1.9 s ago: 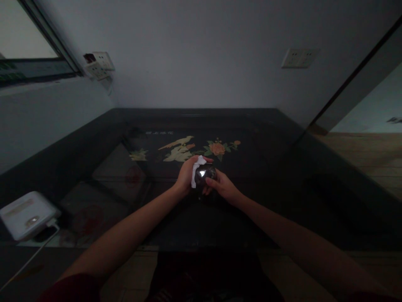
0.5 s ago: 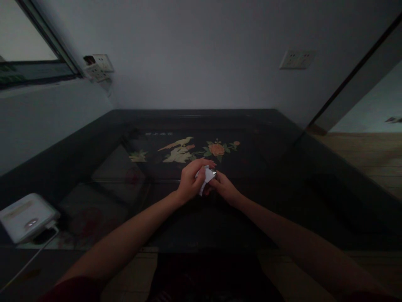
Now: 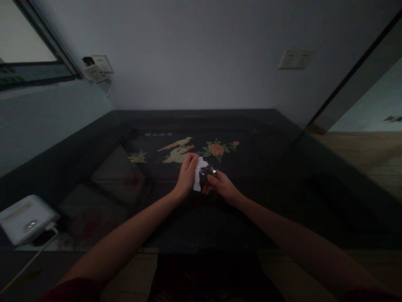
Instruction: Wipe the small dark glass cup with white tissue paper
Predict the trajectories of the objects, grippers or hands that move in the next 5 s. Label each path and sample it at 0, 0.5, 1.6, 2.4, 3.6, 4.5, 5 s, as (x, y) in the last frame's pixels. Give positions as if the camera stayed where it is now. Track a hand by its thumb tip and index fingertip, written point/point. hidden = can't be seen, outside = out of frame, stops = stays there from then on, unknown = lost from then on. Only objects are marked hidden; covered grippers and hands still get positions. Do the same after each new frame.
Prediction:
small dark glass cup: (208, 176) (213, 169) (211, 176) (219, 169) hidden hidden hidden
white tissue paper: (199, 171) (204, 168) (209, 169) (211, 163) (221, 172) (224, 176) (216, 167)
left hand: (197, 156)/(199, 160) (200, 160)/(210, 162) (211, 172)/(216, 163) (207, 171)/(215, 157) (221, 191)/(233, 174) (219, 192)/(235, 177) (215, 184)/(220, 168)
right hand: (206, 176)/(205, 175) (214, 171)/(208, 171) (208, 174)/(207, 174) (225, 162)/(218, 157) (224, 161)/(210, 163) unknown

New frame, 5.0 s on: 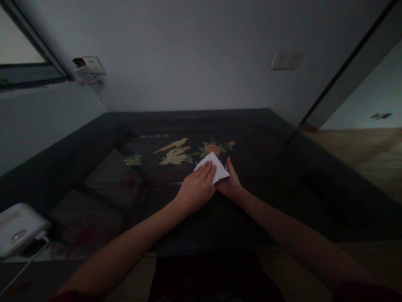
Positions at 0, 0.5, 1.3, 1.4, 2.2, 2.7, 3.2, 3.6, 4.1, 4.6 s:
left hand: (212, 184)/(216, 168) (211, 187)/(225, 168) (212, 186)/(223, 168) (211, 183)/(219, 166) (212, 183)/(218, 167) (215, 189)/(224, 173) (212, 185)/(219, 168) (212, 186)/(221, 170) (211, 182)/(215, 167) (213, 186)/(221, 170)

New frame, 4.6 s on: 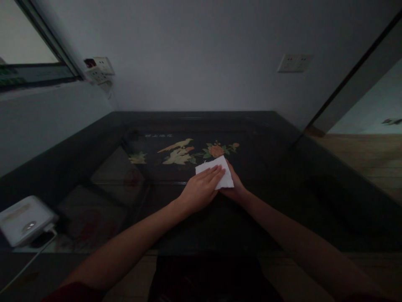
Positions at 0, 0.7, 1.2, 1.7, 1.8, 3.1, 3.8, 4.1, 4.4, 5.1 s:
left hand: (216, 187)/(225, 172) (215, 185)/(224, 169) (215, 185)/(224, 168) (215, 185)/(224, 169) (214, 184)/(226, 169) (213, 179)/(218, 165) (215, 183)/(223, 168) (213, 182)/(219, 170) (216, 187)/(227, 173) (215, 181)/(219, 169)

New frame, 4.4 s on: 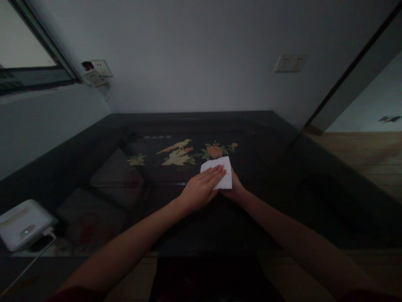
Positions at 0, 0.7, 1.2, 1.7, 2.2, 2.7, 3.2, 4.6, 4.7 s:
left hand: (215, 188)/(226, 173) (214, 181)/(218, 170) (215, 184)/(223, 169) (213, 181)/(217, 168) (215, 184)/(226, 168) (212, 182)/(219, 170) (213, 182)/(221, 168) (214, 185)/(220, 174) (216, 189)/(225, 176)

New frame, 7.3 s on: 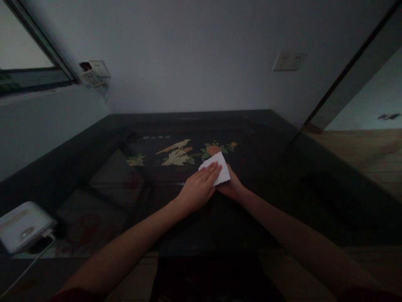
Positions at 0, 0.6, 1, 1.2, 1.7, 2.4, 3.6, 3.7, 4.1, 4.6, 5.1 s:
small dark glass cup: hidden hidden hidden hidden hidden (219, 178) (219, 166) (224, 163) (252, 145) (257, 153) (250, 158)
white tissue paper: (216, 169) (212, 168) (212, 169) (212, 169) (215, 171) (211, 169) (221, 185) (227, 185) (226, 191) stops
left hand: (213, 185)/(222, 169) (209, 182)/(216, 167) (209, 181)/(216, 168) (209, 182)/(215, 168) (213, 184)/(220, 170) (210, 182)/(215, 169) (220, 197)/(229, 188) (220, 196)/(229, 190) (222, 196)/(229, 190) (220, 196)/(230, 191) (221, 197)/(230, 193)
right hand: (219, 161)/(211, 162) (219, 162)/(210, 163) (219, 163)/(210, 164) (219, 162)/(211, 164) (220, 161)/(211, 164) (222, 161)/(211, 162) (226, 156)/(215, 162) (233, 153)/(222, 157) (263, 133)/(252, 131) (244, 159)/(252, 143) (239, 163)/(246, 149)

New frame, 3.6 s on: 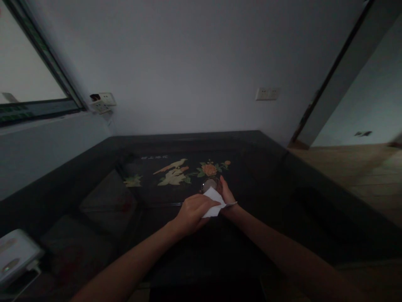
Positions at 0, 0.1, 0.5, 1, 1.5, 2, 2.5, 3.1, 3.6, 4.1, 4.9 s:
small dark glass cup: (212, 185) (216, 181) (237, 166) (244, 172) (239, 177) (238, 178) (238, 178) (238, 179) (238, 178) (241, 180) (241, 180)
white tissue paper: (213, 203) (218, 203) (219, 209) (219, 209) (220, 210) (219, 210) (219, 210) (219, 209) (220, 209) (221, 208) (250, 199)
left hand: (212, 214)/(220, 206) (213, 214)/(221, 207) (215, 214)/(222, 208) (214, 214)/(222, 209) (214, 216)/(223, 211) (214, 216)/(223, 211) (214, 217)/(223, 211) (214, 216)/(223, 211) (214, 215)/(223, 211) (219, 221)/(232, 212) (269, 213)/(267, 201)
right hand: (219, 175)/(209, 181) (224, 172)/(215, 176) (247, 155)/(238, 153) (234, 177)/(241, 163) (231, 181)/(236, 168) (231, 182)/(236, 169) (232, 183)/(236, 171) (231, 183)/(236, 171) (231, 183)/(236, 171) (243, 167)/(243, 163) (248, 163)/(247, 159)

